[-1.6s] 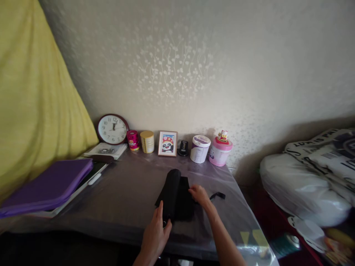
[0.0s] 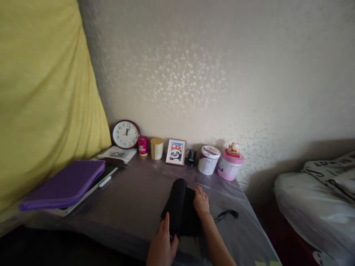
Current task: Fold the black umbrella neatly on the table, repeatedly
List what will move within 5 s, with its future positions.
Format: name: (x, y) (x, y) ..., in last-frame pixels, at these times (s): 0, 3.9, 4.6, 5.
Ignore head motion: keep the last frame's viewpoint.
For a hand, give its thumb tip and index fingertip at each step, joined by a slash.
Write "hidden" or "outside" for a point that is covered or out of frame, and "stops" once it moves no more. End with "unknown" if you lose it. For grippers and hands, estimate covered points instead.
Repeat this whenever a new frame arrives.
black folding umbrella: (180, 208) (192, 220) (191, 223) (190, 225)
left hand: (172, 235)/(167, 214) outside/(192, 254) (194, 265)/(192, 252) outside
right hand: (197, 197)/(193, 189) (193, 205)/(201, 197) (191, 207)/(199, 199) (193, 208)/(192, 204)

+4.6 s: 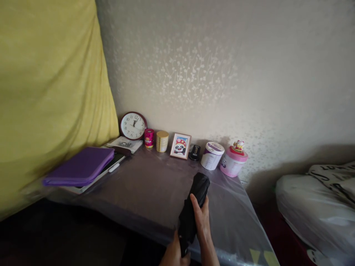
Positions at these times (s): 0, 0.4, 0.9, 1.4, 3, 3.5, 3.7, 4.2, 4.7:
black folding umbrella: (192, 210) (192, 211) (192, 214) (190, 213) (185, 205) (183, 204) (182, 203) stops
left hand: (194, 244)/(192, 234) (197, 247)/(197, 251) (193, 240)/(192, 230) (188, 254)/(179, 220) (178, 227)/(177, 202) (173, 220)/(175, 200) (175, 217)/(175, 200) (173, 218)/(181, 199) (171, 218)/(182, 206)
right hand: (194, 195)/(201, 190) (195, 196)/(194, 193) stops

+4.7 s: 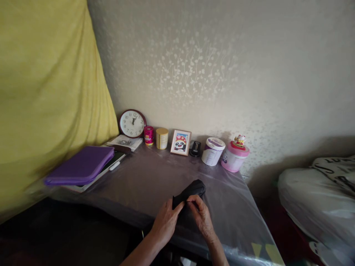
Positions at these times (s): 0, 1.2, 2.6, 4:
left hand: (173, 214)/(184, 202) (175, 216)/(173, 198) (165, 223)/(175, 199) (158, 199)/(163, 188)
right hand: (190, 203)/(189, 202) (198, 200)/(196, 197) (213, 211)/(209, 207) (212, 211)/(208, 209)

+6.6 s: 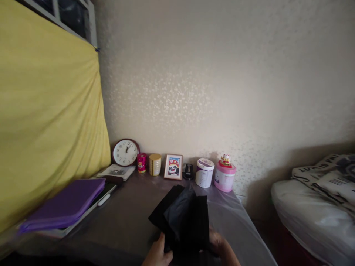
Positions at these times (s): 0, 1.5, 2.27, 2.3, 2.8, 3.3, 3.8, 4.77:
black folding umbrella: (183, 217) (196, 237) (197, 237) (197, 237) (197, 238) (197, 236) (196, 239) (194, 232)
left hand: (172, 253)/(173, 230) (176, 265)/(176, 231) outside/(180, 244) outside/(180, 243) outside/(184, 237) outside/(182, 240) outside/(180, 239) (182, 259)/(176, 234)
right hand: (197, 222)/(194, 223) (201, 210)/(196, 209) (184, 212)/(181, 214) (184, 212)/(181, 214) (183, 213)/(180, 214) (185, 230)/(179, 227) (191, 208)/(187, 209) (215, 213)/(213, 210)

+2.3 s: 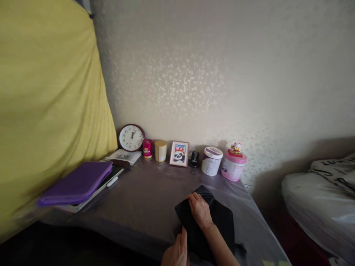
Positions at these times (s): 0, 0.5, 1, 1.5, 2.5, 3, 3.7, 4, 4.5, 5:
black folding umbrella: (203, 223) (203, 224) (204, 222) (202, 225) (200, 218) (200, 218) (197, 215) stops
left hand: (182, 259)/(186, 227) (187, 258)/(190, 222) (184, 256)/(187, 224) (184, 257)/(186, 223) (187, 242)/(182, 218) (187, 243)/(182, 218) (187, 242)/(182, 219) (186, 241)/(183, 222) (186, 242)/(185, 222) (185, 243)/(187, 222)
right hand: (190, 199)/(187, 200) (189, 199)/(186, 200) (191, 216)/(186, 213) (197, 196)/(194, 196) (222, 202)/(220, 199) (227, 215)/(226, 213) (196, 204)/(197, 195) (186, 206)/(188, 195) (178, 210)/(176, 209) (189, 211)/(182, 209)

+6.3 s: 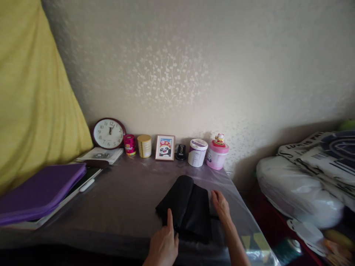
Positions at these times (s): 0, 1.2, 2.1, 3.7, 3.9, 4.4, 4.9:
left hand: (175, 233)/(169, 210) (172, 235)/(167, 212) (176, 232)/(180, 209) (171, 232)/(176, 205) stops
right hand: (213, 192)/(210, 191) (175, 187)/(178, 181) (169, 197)/(164, 196) (202, 184)/(200, 184) (209, 195)/(208, 195) (207, 202)/(206, 201) (206, 197)/(204, 199)

